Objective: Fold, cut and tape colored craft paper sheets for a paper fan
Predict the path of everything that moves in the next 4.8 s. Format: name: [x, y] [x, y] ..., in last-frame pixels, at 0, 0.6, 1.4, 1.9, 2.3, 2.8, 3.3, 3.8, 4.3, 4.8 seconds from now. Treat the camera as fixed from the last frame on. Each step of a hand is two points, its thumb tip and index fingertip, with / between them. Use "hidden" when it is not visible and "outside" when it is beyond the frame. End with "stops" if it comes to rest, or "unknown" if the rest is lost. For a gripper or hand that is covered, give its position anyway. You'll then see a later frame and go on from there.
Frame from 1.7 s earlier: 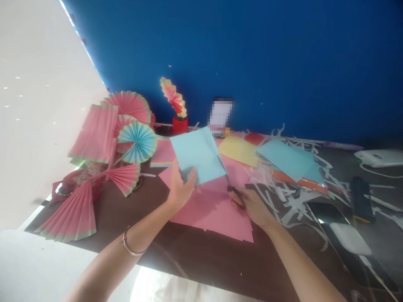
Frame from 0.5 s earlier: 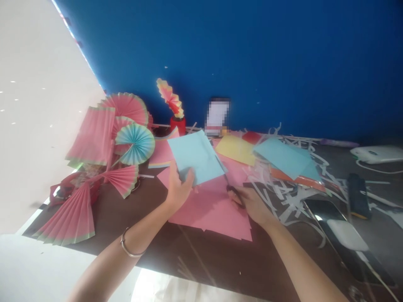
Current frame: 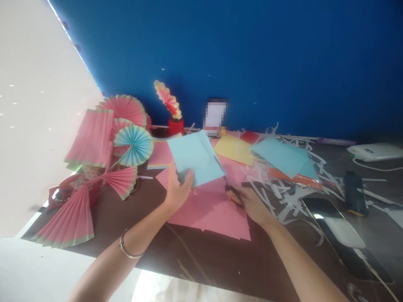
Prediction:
folded light blue paper: [195, 159] [196, 159] [196, 160] [198, 161] [199, 163] [200, 164] [201, 165] [202, 166] [209, 172] [211, 174]
black-handled scissors: [227, 186] [228, 186] [228, 186] [229, 186] [230, 186] [231, 186] [232, 186] [233, 186] [237, 187] [237, 187]

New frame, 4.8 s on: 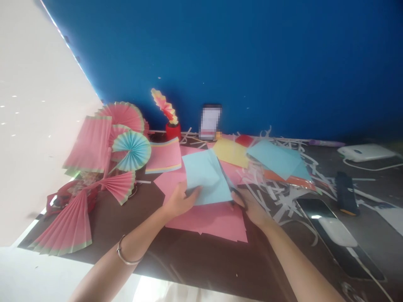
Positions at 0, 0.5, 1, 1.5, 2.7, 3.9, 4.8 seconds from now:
left hand: [201, 187]/[204, 190] [200, 185]/[203, 189] [201, 186]/[203, 189] [200, 186]/[201, 190] [196, 179]/[195, 189] [198, 180]/[200, 185] [192, 175]/[196, 175]

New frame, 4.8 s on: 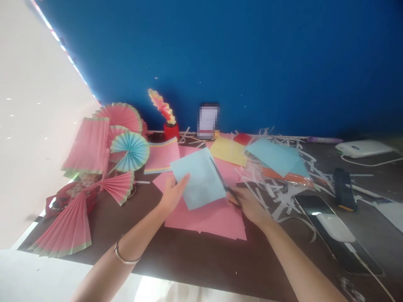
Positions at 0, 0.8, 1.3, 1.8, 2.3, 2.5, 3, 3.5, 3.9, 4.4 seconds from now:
folded light blue paper: [199, 178] [206, 189] [205, 187] [205, 187] [205, 188] [205, 187] [204, 187] [205, 187] [207, 190] [208, 192]
left hand: [190, 174]/[194, 174] [193, 177]/[193, 185] [194, 178]/[192, 187] [194, 177]/[191, 187] [194, 177]/[191, 187] [193, 178]/[192, 186] [193, 177]/[192, 185] [193, 177]/[191, 186] [195, 180]/[193, 189] [195, 180]/[195, 188]

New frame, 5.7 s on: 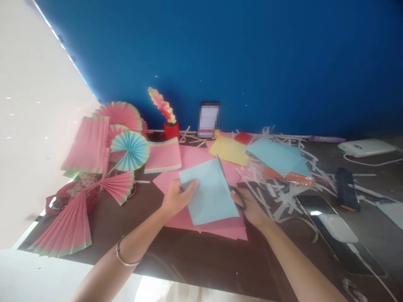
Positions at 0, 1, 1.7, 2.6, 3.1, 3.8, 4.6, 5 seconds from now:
folded light blue paper: [208, 192] [208, 191] [208, 190] [200, 184] [173, 164] [186, 171] stops
black-handled scissors: [231, 190] [230, 189] [229, 188] [232, 181] [249, 172] [226, 196] stops
left hand: [196, 181]/[196, 189] [196, 180]/[194, 190] [196, 180]/[193, 190] [189, 175]/[187, 183] [161, 160]/[160, 158] [173, 164]/[172, 174] stops
right hand: [229, 189]/[229, 204] [228, 190]/[229, 203] [227, 190]/[230, 202] [232, 184]/[236, 200] [246, 174]/[242, 185] [225, 198]/[238, 210] [226, 198]/[237, 210] [229, 194]/[237, 209]

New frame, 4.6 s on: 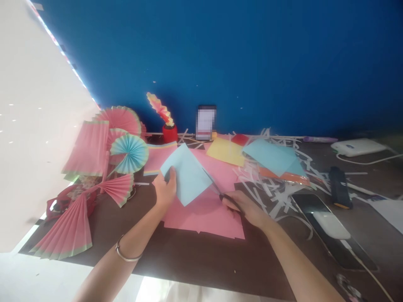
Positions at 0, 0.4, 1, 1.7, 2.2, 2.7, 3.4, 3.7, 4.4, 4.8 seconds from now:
folded light blue paper: [186, 174] [185, 173] [185, 173] [184, 172] [184, 172] [184, 173] [184, 173] [185, 173] [188, 167] [200, 162]
black-handled scissors: [222, 195] [222, 195] [222, 194] [222, 194] [221, 194] [222, 194] [221, 193] [222, 194] [236, 186] [233, 186]
left hand: [173, 167]/[174, 172] [173, 166]/[173, 175] [172, 166]/[172, 175] [173, 166]/[172, 174] [172, 166]/[172, 174] [172, 166]/[172, 174] [172, 166]/[172, 171] [172, 166]/[172, 170] [176, 159]/[176, 165] [188, 152]/[189, 160]
right hand: [223, 197]/[234, 209] [225, 193]/[233, 208] [223, 193]/[234, 208] [223, 192]/[236, 207] [221, 196]/[236, 206] [220, 196]/[238, 207] [220, 195]/[237, 207] [221, 195]/[237, 207] [243, 183]/[236, 199] [232, 188]/[247, 198]

